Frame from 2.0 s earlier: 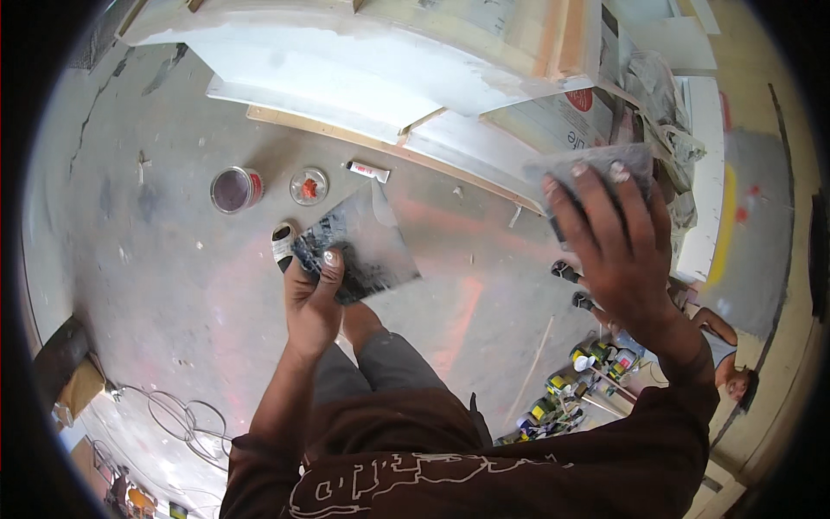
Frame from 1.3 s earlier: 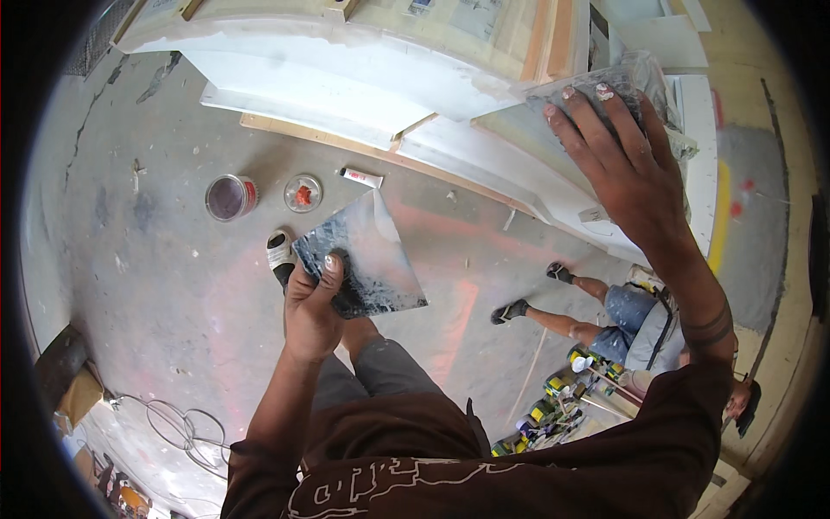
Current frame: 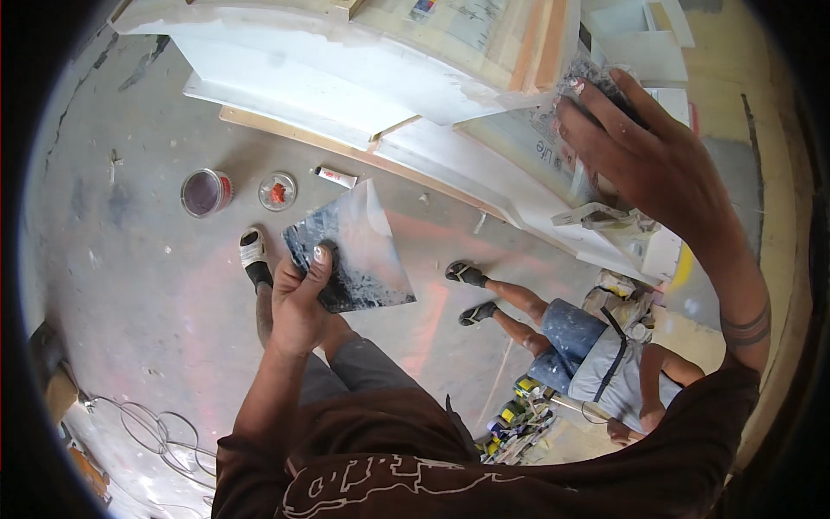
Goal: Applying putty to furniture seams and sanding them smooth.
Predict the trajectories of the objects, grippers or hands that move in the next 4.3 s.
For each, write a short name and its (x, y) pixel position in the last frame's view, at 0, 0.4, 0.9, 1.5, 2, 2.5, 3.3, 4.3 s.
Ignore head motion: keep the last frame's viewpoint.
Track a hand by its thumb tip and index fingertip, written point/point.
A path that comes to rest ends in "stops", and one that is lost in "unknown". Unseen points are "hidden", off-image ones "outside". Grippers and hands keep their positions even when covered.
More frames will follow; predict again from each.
large metal putty scraper: (350, 252) (345, 249) (345, 249) (399, 308) (341, 290) (324, 290) (325, 297) (352, 326)
small metal putty scraper: (586, 97) (578, 83) (606, 73) (475, 299) (554, 151) (543, 138) (530, 141) (417, 244)
left hand: (319, 248)/(336, 234) (312, 250)/(322, 228) (312, 246)/(324, 230) (383, 285)/(391, 253) (307, 254)/(326, 228) (289, 270)/(310, 239) (290, 265)/(310, 240) (325, 308)/(343, 255)
right hand: (602, 145)/(578, 115) (605, 134)/(572, 106) (628, 123)/(611, 104) (460, 321)/(445, 326) (538, 176)/(527, 135) (523, 157)/(523, 116) (514, 159)/(506, 119) (419, 273)/(400, 261)

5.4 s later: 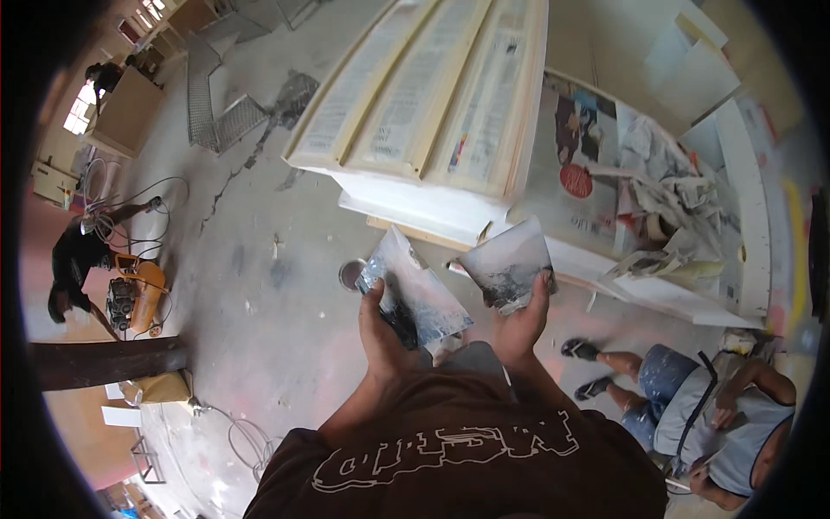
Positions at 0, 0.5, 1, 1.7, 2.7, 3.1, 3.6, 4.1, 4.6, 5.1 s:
large metal putty scraper: (412, 295) (397, 310) (315, 290) (310, 354) (259, 451) (201, 420) (184, 411) (184, 421) (179, 418) (223, 443)
small metal putty scraper: (508, 265) (485, 309) (402, 278) (401, 411) (292, 453) (235, 432) (209, 403) (198, 440) (229, 433) (267, 428)
left hand: (379, 284)/(404, 270) (376, 302)/(374, 292) (305, 274)/(313, 262) (294, 330)/(321, 321) (249, 436)/(261, 448) (188, 405)/(202, 412) (171, 407)/(175, 396) (174, 418)/(175, 410) (166, 411)/(169, 401) (207, 428)/(218, 421)
right hand: (542, 278)/(524, 265) (489, 331)/(499, 308) (423, 263)/(411, 242) (395, 378)/(402, 387) (288, 456)/(296, 440) (230, 445)/(240, 413) (209, 417)/(217, 399) (205, 446)/(194, 434) (225, 434)/(224, 409) (261, 408)/(264, 423)

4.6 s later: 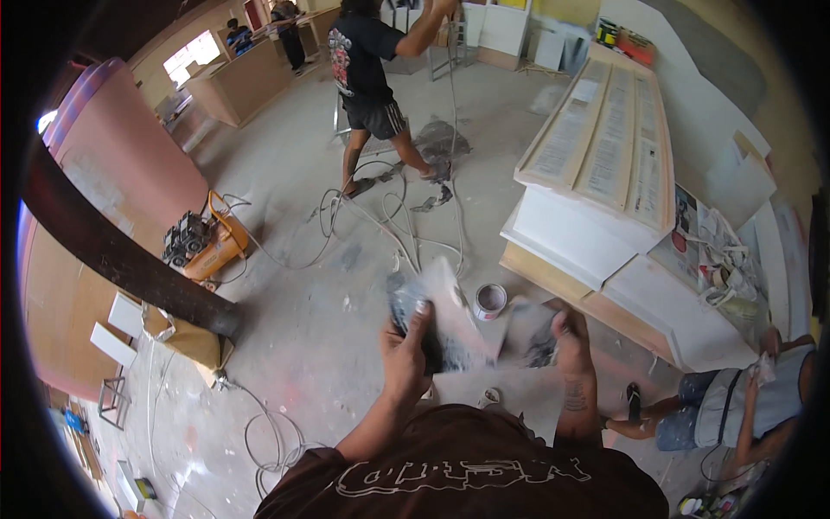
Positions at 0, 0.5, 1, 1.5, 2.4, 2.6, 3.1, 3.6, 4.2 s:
large metal putty scraper: (438, 322) (477, 366) (469, 349) (486, 386) (481, 323) (460, 310) (462, 315) (499, 354) (495, 345)
small metal putty scraper: (529, 333) (542, 344) (525, 300) (517, 366) (549, 338) (525, 349) (521, 350) (548, 359) (555, 355)
left hand: (424, 308)/(428, 299) (471, 342)/(482, 338) (472, 336)/(480, 351) (499, 361)/(512, 376) (464, 316)/(457, 303) (446, 306)/(434, 293) (461, 326)/(444, 310) (509, 354)/(506, 342) (478, 333)/(479, 322)
right hand: (547, 323)/(529, 308) (554, 316)/(542, 338) (548, 284)/(531, 298) (523, 342)/(524, 346) (553, 352)/(566, 324) (529, 356)/(524, 328) (539, 346)/(532, 350) (559, 348)/(562, 348) (566, 375)/(579, 342)

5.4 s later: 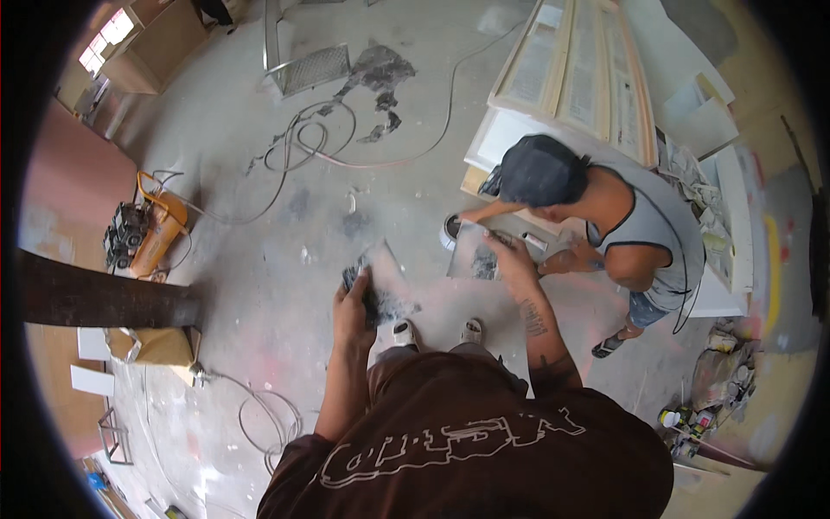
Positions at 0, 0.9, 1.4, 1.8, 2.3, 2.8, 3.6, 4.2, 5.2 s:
large metal putty scraper: (380, 285) (387, 179) (339, 130) (372, 127) (417, 132) (412, 117) (383, 109) (388, 103) (351, 95)
small metal putty scraper: (476, 253) (443, 148) (386, 115) (353, 128) (477, 156) (443, 165) (474, 145) (455, 150) (405, 160)
left hand: (367, 273)/(375, 268) (398, 181)/(396, 190) (342, 132)/(346, 138) (376, 124)/(376, 134) (409, 107)/(423, 117) (399, 95)/(405, 98) (364, 90)/(381, 98) (381, 82)/(393, 95) (324, 75)/(331, 82)
right hand: (485, 236)/(480, 237) (452, 139)/(447, 142) (381, 112)/(391, 114) (361, 126)/(370, 126) (495, 164)/(506, 167) (445, 176)/(458, 157) (493, 155)/(504, 143) (468, 161)/(493, 152) (415, 160)/(417, 150)

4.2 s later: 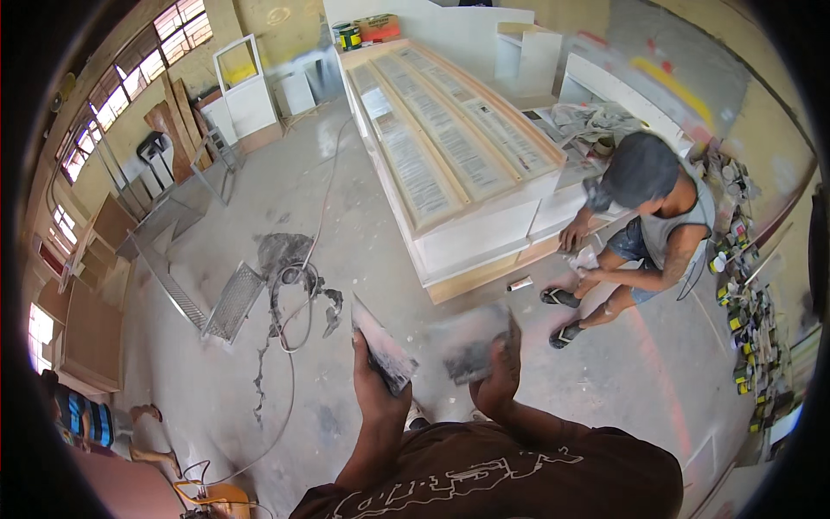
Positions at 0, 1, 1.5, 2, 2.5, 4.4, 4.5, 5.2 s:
large metal putty scraper: (383, 348) (345, 365) (367, 372) (409, 388) (398, 378) (338, 357) (340, 357) (378, 359)
small metal putty scraper: (472, 341) (441, 378) (430, 375) (452, 371) (507, 326) (457, 345) (456, 350) (414, 369)
left hand: (358, 334)/(378, 337) (311, 372)/(310, 361) (355, 381)/(340, 374) (418, 384)/(408, 376) (368, 368)/(374, 360) (309, 366)/(312, 359) (311, 365)/(312, 359) (373, 365)/(373, 354)
right hand: (495, 345)/(495, 312) (450, 373)/(439, 361) (449, 366)/(447, 366) (462, 361)/(464, 355) (544, 326)/(539, 295) (448, 372)/(436, 346) (449, 370)/(438, 344) (418, 395)/(401, 370)

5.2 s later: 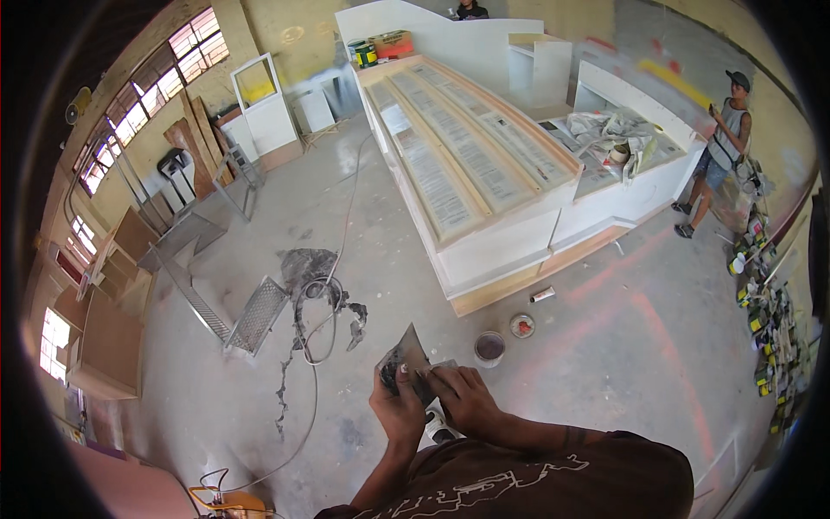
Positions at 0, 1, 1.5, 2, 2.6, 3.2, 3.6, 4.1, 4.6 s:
large metal putty scraper: (406, 363) (414, 378) (411, 384) (419, 369) (418, 353) (441, 368) (429, 370) (427, 342) (404, 347)
small metal putty scraper: (441, 374) (519, 192) (469, 274) (465, 394) (481, 348) (475, 349) (466, 395) (503, 296) (462, 337)
left hand: (400, 369)/(401, 359) (392, 369)/(398, 366) (384, 365)/(406, 362) (400, 353)/(424, 349) (411, 335)/(426, 342) (438, 360)/(448, 377) (416, 346)/(429, 365) (395, 336)/(407, 324) (375, 347)/(379, 343)
right hand: (444, 399)/(428, 374) (534, 175)/(525, 174) (479, 249)/(459, 258) (451, 374)/(463, 379) (468, 326)/(469, 339) (473, 322)/(483, 332) (464, 374)/(477, 367) (514, 300)/(517, 286) (475, 345)/(473, 318)

